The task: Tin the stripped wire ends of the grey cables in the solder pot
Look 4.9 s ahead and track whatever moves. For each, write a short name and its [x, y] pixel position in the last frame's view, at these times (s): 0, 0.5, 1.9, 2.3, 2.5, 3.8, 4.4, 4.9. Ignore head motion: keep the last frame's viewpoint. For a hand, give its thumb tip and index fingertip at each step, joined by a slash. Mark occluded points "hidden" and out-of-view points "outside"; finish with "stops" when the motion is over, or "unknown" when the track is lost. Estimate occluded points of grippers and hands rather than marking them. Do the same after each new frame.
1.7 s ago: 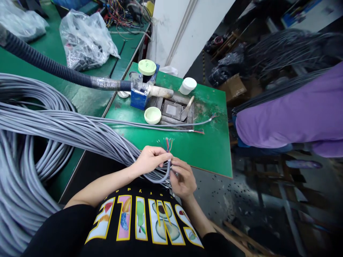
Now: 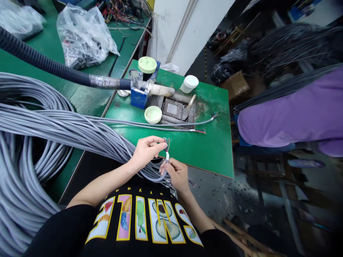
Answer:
grey cable with stripped wire ends: [165, 173] [164, 172] [163, 171] [170, 172] [175, 174] [166, 160] [167, 135] [166, 134]
left hand: [169, 143]/[164, 144] [165, 143]/[161, 145] [166, 146]/[161, 146] [168, 154]/[168, 154] [171, 158]/[172, 158] [158, 138]/[158, 139] [148, 139]/[150, 139] [149, 142]/[150, 141]
right hand: [165, 163]/[162, 170] [163, 162]/[162, 169] [160, 161]/[162, 169] [172, 156]/[165, 157] [178, 153]/[172, 154] [160, 137]/[162, 143] [156, 112]/[159, 115] [154, 114]/[155, 116]

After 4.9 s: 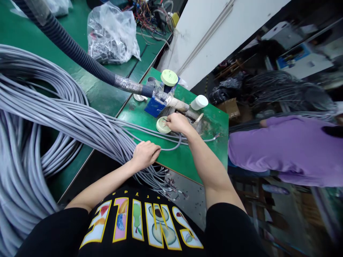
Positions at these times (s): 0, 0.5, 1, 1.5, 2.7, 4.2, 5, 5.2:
grey cable with stripped wire ends: [177, 146] [188, 138] [184, 137] [188, 140] hidden hidden hidden hidden
grey cable with stripped wire ends: [171, 140] [171, 140] [171, 140] [171, 140] [188, 159] [169, 185] stops
left hand: [160, 151]/[160, 150] [161, 150]/[161, 149] [161, 150]/[161, 149] [161, 150]/[160, 149] [182, 165]/[177, 162] [191, 163]/[184, 164] [193, 166]/[181, 161] [193, 166]/[182, 161]
right hand: [167, 124]/[167, 126] [190, 121]/[192, 125] [186, 123]/[186, 126] [189, 123]/[193, 128] [205, 169]/[194, 166] [184, 172]/[175, 175] stops

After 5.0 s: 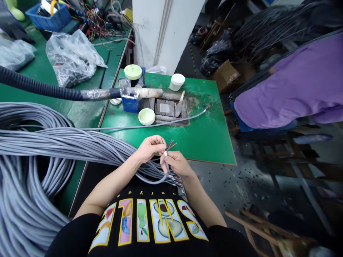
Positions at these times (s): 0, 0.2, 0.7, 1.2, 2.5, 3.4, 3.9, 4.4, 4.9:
grey cable with stripped wire ends: [166, 173] [167, 173] [170, 174] [168, 174] [151, 165] [147, 138] [151, 133] [156, 126] [154, 125]
left hand: [169, 147]/[162, 146] [168, 147]/[163, 146] [168, 147]/[166, 147] [165, 148]/[164, 147] [158, 143]/[155, 146] [142, 143]/[144, 145] [140, 141]/[141, 143] [138, 137]/[140, 139] [138, 137]/[140, 139]
right hand: [164, 157]/[161, 164] [164, 157]/[161, 164] [163, 156]/[160, 163] [161, 155]/[159, 163] [161, 144]/[160, 146] [148, 115]/[149, 117] [157, 108]/[159, 109] [167, 107]/[169, 107] [167, 107]/[169, 107]

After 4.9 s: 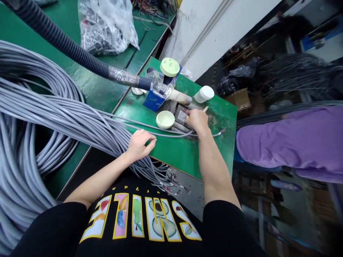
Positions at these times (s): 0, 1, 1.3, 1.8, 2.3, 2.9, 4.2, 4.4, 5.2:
grey cable with stripped wire ends: [182, 136] [185, 178] [184, 181] [180, 178] [177, 183] [174, 181] [169, 175] [171, 172] [171, 118]
left hand: [155, 139]/[155, 141] [177, 157]/[177, 150] [180, 157]/[178, 157] [185, 163]/[185, 163] [184, 172]/[182, 173] [180, 168]/[178, 169] [170, 154]/[170, 155] [168, 146]/[170, 147] [168, 158]/[166, 158]
right hand: [188, 116]/[189, 116] [183, 151]/[180, 159] [184, 163]/[180, 156] [183, 165]/[181, 152] [196, 154]/[191, 158] [191, 149]/[186, 153] [180, 156]/[176, 154] [170, 161]/[165, 157] unknown

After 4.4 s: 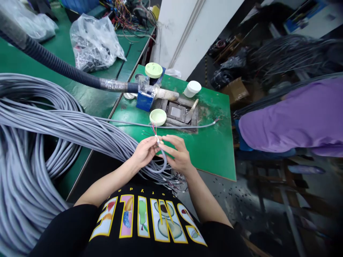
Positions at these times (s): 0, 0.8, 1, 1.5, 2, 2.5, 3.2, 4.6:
grey cable with stripped wire ends: [165, 161] [161, 114] [159, 112] [158, 111] [169, 95] [171, 96] [179, 101] [173, 176]
left hand: [158, 137]/[162, 139] [163, 151]/[162, 151] [163, 152]/[163, 152] [163, 151]/[163, 152] [163, 151]/[163, 152] [163, 151]/[163, 152] [165, 155]/[167, 157] [171, 153]/[169, 163]

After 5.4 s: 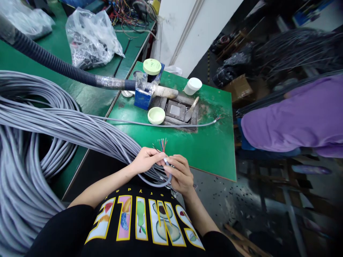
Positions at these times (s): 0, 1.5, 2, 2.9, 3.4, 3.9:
grey cable with stripped wire ends: [169, 179] [167, 179] [169, 177] [168, 175] [168, 174] [170, 169]
left hand: [167, 154]/[165, 165] [169, 155]/[163, 162] [163, 149]/[160, 150] [169, 148]/[166, 149] [170, 147]/[167, 146] [168, 145]/[163, 146]
right hand: [169, 170]/[164, 168] [166, 165]/[165, 149] [168, 163]/[168, 147] [166, 162]/[164, 148] [165, 161]/[164, 148] [169, 154]/[163, 148]

